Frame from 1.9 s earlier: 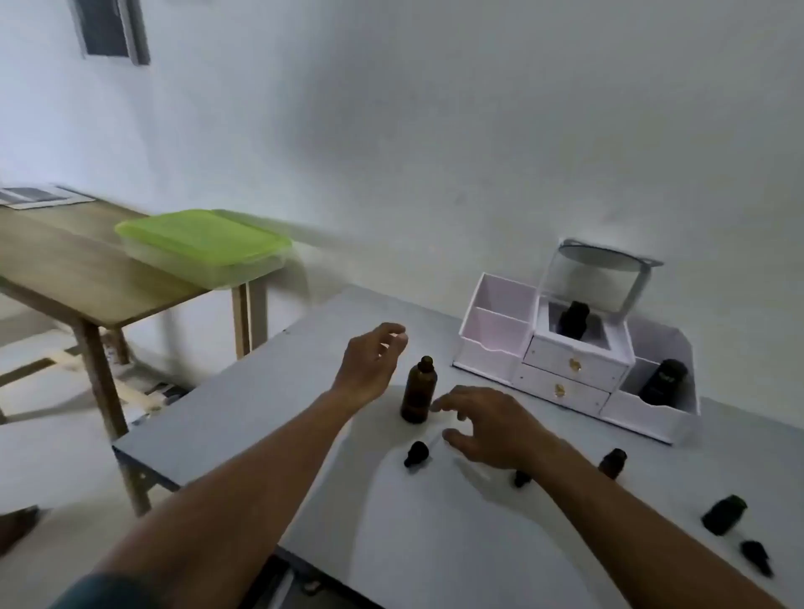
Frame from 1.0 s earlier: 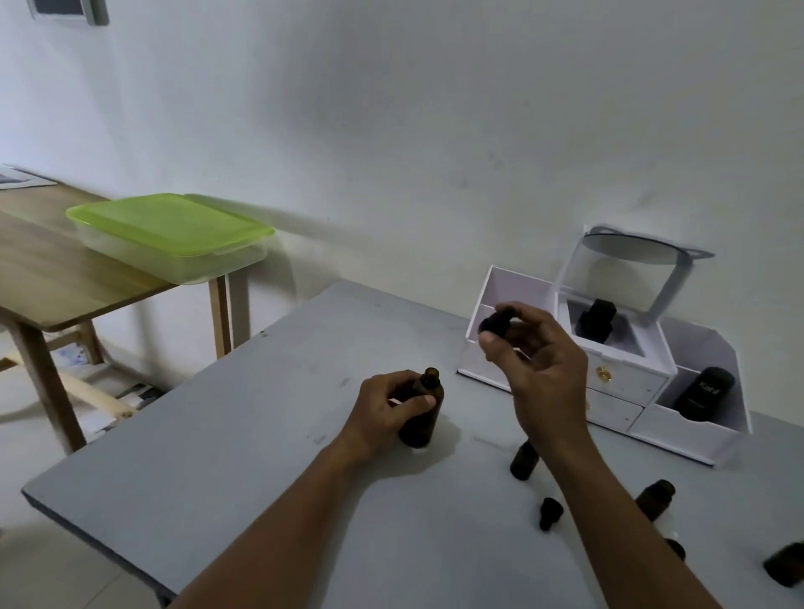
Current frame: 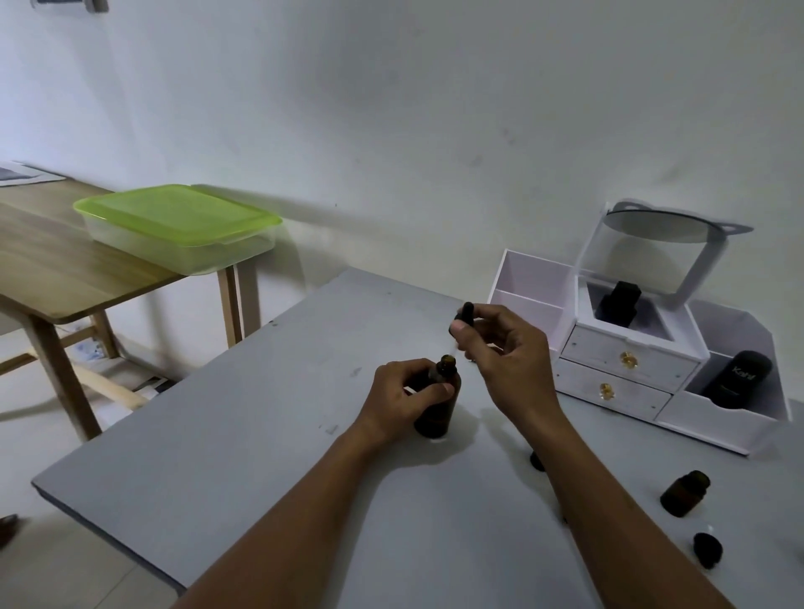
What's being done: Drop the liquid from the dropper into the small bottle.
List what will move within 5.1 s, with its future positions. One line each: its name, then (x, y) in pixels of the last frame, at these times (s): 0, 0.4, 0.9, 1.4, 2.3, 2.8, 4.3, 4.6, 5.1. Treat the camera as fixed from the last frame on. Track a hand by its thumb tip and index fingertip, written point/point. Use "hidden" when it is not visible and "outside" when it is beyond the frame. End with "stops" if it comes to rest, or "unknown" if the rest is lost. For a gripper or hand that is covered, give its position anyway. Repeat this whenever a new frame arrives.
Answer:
large glass dropper with black cap: (462, 321) (448, 358) (447, 364) (448, 363) (592, 274) (660, 360) (611, 388) (614, 388) (621, 383)
left hand: (447, 383)/(444, 389) (447, 380)/(448, 385) (446, 382)/(444, 388) (448, 383)/(447, 386) (440, 374)/(428, 335) (555, 441)/(555, 411) (561, 453)/(560, 427) (561, 453)/(560, 428) (563, 459)/(555, 422)
right hand: (457, 324)/(460, 314) (453, 343)/(452, 332) (448, 347)/(450, 338) (452, 346)/(450, 345) (604, 256)/(607, 245) (664, 346)/(664, 333) (617, 372)/(613, 370) (620, 372)/(619, 366) (624, 371)/(630, 362)

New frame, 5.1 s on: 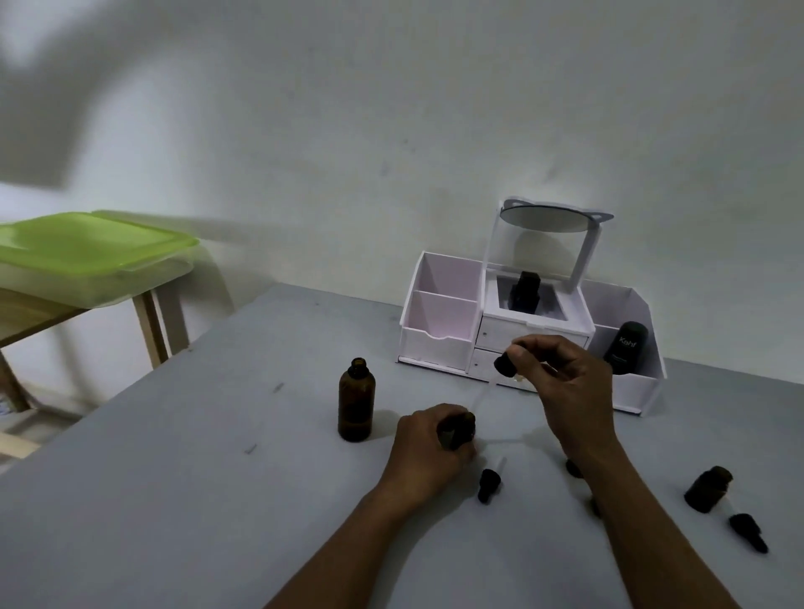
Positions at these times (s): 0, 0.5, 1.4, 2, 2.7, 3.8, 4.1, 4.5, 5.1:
large glass dropper with black cap: (507, 364) (448, 298) (359, 343) (358, 365) (371, 314) (515, 349) (508, 359) (506, 365) (501, 368)
left hand: (476, 442)/(469, 409) (340, 436)/(315, 399) (367, 409)/(359, 376) (369, 405)/(359, 374) (369, 409)/(358, 376) (480, 434)/(460, 395) (477, 435)/(469, 414) stops
right hand: (512, 353)/(515, 344) (462, 282)/(463, 273) (361, 329)/(361, 324) (362, 345)/(358, 348) (374, 296)/(373, 294) (522, 336)/(521, 326) (515, 345)/(513, 338) (512, 351)/(510, 348) (508, 353)/(505, 350)

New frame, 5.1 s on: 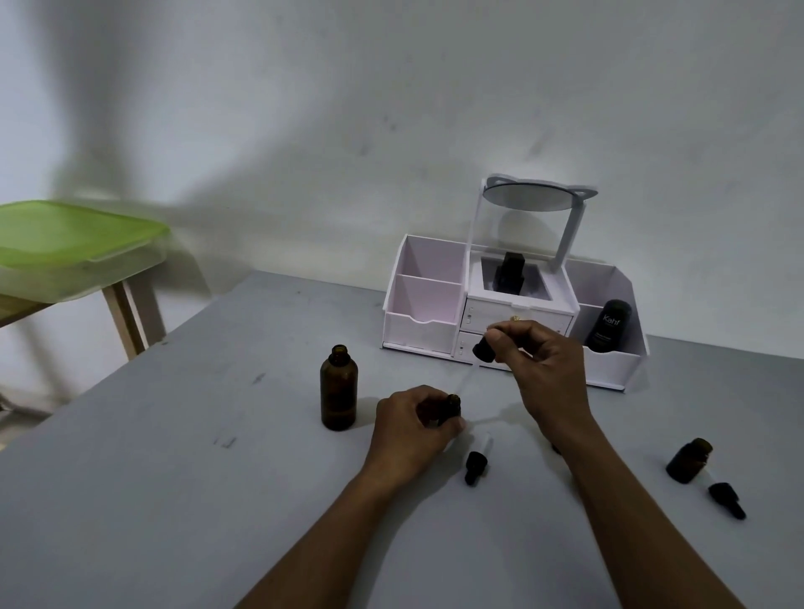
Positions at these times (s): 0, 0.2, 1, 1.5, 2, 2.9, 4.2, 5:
large glass dropper with black cap: (485, 349) (486, 351) (451, 296) (380, 279) (362, 276) (337, 352) (488, 280) (500, 341)
left hand: (462, 415)/(455, 396) (462, 416)/(455, 396) (435, 446)/(421, 410) (341, 413)/(309, 372) (357, 401)/(336, 365) (356, 395)/(336, 364) (384, 460)/(363, 434) (469, 421)/(448, 391)
right hand: (491, 334)/(489, 331) (491, 333)/(487, 334) (468, 281)/(468, 266) (388, 264)/(387, 253) (366, 258)/(363, 253) (336, 331)/(335, 329) (500, 262)/(497, 255) (507, 327)/(506, 323)

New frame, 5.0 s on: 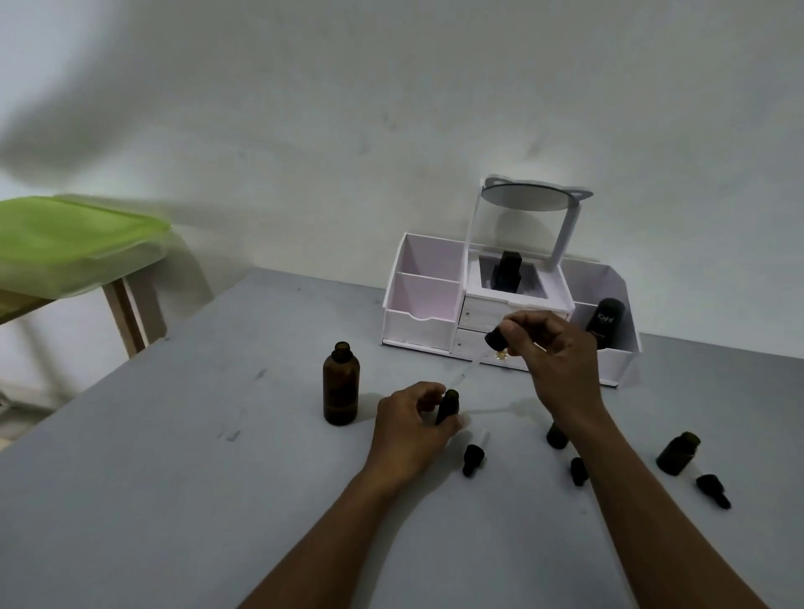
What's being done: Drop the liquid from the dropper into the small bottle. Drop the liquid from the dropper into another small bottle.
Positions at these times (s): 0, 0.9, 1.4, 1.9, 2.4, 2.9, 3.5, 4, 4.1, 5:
large glass dropper with black cap: (498, 338) (487, 344) (482, 349) (480, 351) (477, 283) (383, 276) (370, 277) (372, 288) (362, 300) (342, 344)
left hand: (467, 415)/(447, 386) (458, 414)/(452, 391) (459, 413)/(452, 390) (457, 412)/(452, 391) (444, 439)/(431, 403) (348, 407)/(313, 365) (349, 400)/(332, 362) (350, 397)/(331, 360) (351, 398)/(332, 361) (339, 407)/(314, 382)
right hand: (504, 324)/(504, 321) (492, 329)/(491, 330) (487, 334)/(486, 333) (484, 336)/(482, 337) (486, 265)/(489, 252) (390, 257)/(388, 252) (373, 259)/(375, 253) (377, 270)/(378, 266) (364, 284)/(366, 277) (410, 361)/(409, 344)

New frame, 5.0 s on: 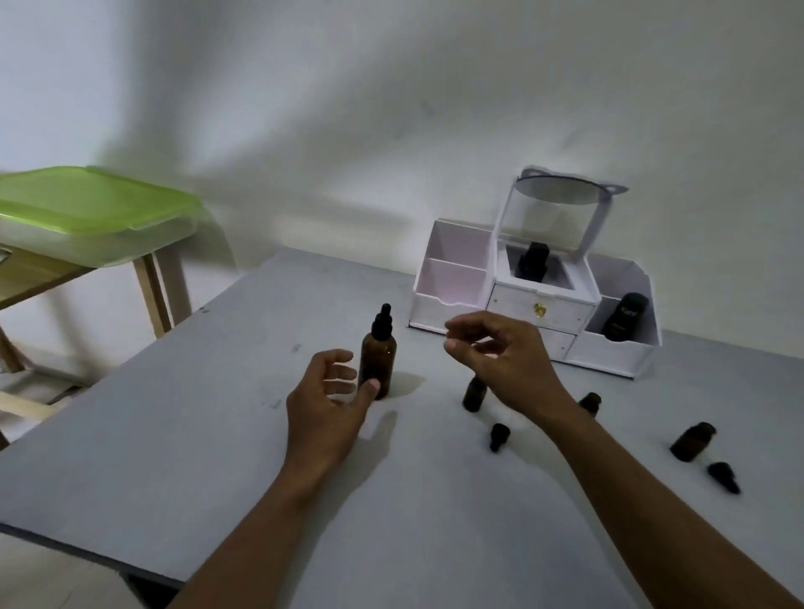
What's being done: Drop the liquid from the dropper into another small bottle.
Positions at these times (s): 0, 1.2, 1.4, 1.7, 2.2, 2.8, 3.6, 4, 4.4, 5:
small glass dropper with black cap: (499, 436) (507, 356) (500, 360) (485, 372) (483, 373) (484, 374) (484, 374) (484, 373) (484, 374) hidden
left hand: (378, 381)/(354, 357) (484, 397)/(481, 371) (484, 395)/(482, 372) (485, 394)/(482, 372) (485, 395)/(483, 374) (487, 396)/(485, 376) (487, 398)/(486, 377) (486, 396)/(484, 376) (484, 396)/(482, 376) (399, 397)/(381, 378)
right hand: (448, 342)/(448, 326) (502, 362)/(505, 341) (495, 366)/(496, 346) (484, 381)/(480, 349) (482, 380)/(492, 340) (481, 381)/(494, 338) (484, 380)/(495, 338) (482, 380)/(490, 341) (476, 381)/(488, 345) (429, 335)/(437, 306)

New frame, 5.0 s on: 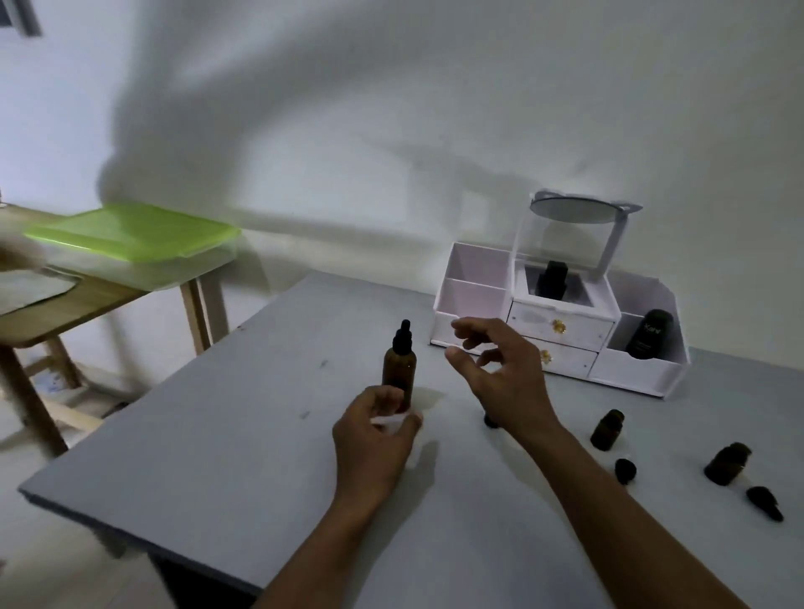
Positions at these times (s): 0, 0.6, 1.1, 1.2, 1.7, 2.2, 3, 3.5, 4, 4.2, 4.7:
large glass dropper with black cap: (403, 338) (402, 342) (402, 341) (404, 326) (549, 231) (703, 317) (690, 365) (664, 376) (659, 376) (660, 377) (674, 366)
left hand: (420, 410)/(402, 390) (418, 385)/(396, 356) (415, 382)/(393, 355) (418, 383)/(394, 356) (410, 407)/(374, 368) (619, 474)/(591, 412) (627, 440)/(603, 407) (619, 433)/(606, 409) stops
right hand: (447, 349)/(454, 321) (401, 325)/(404, 319) (400, 322)/(400, 323) (401, 311)/(402, 314) (561, 214)/(555, 210) (718, 304)/(720, 302) (701, 351)/(705, 346) (673, 363)/(671, 361) (668, 363)/(668, 361) (669, 362)/(669, 360) (683, 353)/(683, 350)

